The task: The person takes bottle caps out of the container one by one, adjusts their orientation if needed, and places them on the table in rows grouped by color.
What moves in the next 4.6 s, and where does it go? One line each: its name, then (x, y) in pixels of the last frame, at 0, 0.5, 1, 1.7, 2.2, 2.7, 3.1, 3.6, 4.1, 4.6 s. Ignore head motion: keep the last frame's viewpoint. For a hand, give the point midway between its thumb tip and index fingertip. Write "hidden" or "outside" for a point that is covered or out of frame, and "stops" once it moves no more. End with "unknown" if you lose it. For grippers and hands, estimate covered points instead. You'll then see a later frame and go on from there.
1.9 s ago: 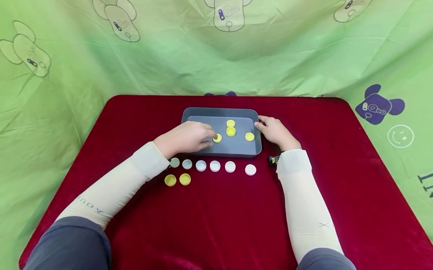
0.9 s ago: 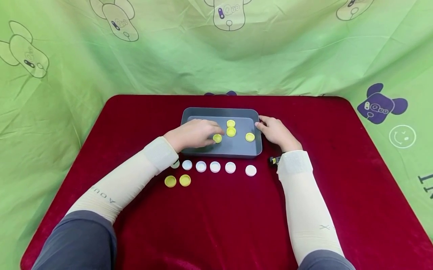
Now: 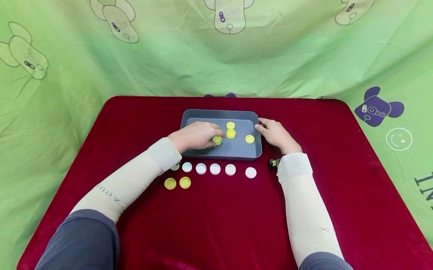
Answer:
yellow bottle cap: (217, 140) (218, 140) (218, 140) (219, 141) (219, 141) (220, 141) (216, 143) (215, 147) (210, 151) (207, 159)
left hand: (225, 142) (226, 142) (226, 142) (226, 144) (226, 144) (227, 144) (223, 146) (222, 149) (215, 152) (211, 160)

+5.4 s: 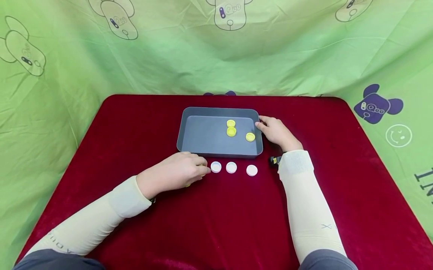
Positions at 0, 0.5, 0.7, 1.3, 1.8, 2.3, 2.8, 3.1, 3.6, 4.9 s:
left hand: (208, 175) (209, 185) (209, 186) (208, 188) (208, 183) (217, 158) (220, 140) (224, 136) (232, 129) (239, 134)

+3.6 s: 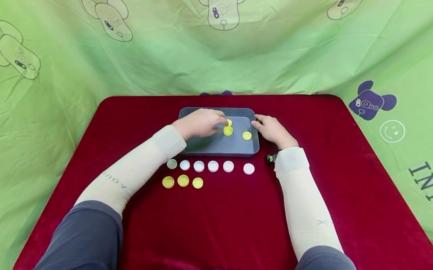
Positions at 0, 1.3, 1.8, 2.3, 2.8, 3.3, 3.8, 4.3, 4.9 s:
yellow bottle cap: (228, 130) (228, 131) (226, 133) (224, 135) (222, 140) (220, 145) (219, 157) (215, 169) (212, 181)
left hand: (228, 128) (235, 133) (233, 135) (231, 138) (227, 142) (223, 145) (223, 157) (220, 168) (214, 180)

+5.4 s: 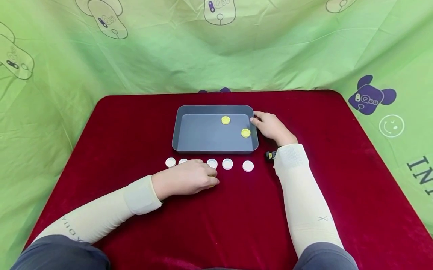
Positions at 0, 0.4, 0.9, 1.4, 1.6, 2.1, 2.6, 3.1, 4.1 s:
left hand: (214, 186) (214, 186) (218, 181) (225, 159) (226, 153) (229, 139) (230, 128) (233, 124) (235, 123)

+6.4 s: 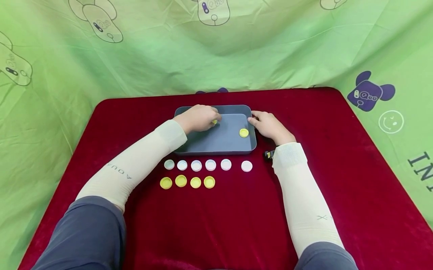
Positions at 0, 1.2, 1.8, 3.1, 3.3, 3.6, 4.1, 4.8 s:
yellow bottle cap: (214, 121) (218, 133) hidden hidden (227, 163) (226, 171) hidden hidden
left hand: (221, 123) (225, 135) (224, 144) (228, 168) (228, 170) (229, 177) (231, 182) (232, 185)

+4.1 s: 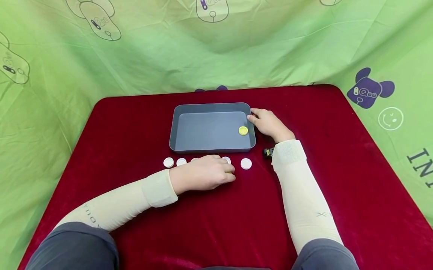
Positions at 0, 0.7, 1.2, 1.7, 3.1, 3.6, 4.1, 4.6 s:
left hand: (230, 180) (231, 183) (233, 184) (233, 184) (234, 165) (239, 155) (242, 144) (247, 137)

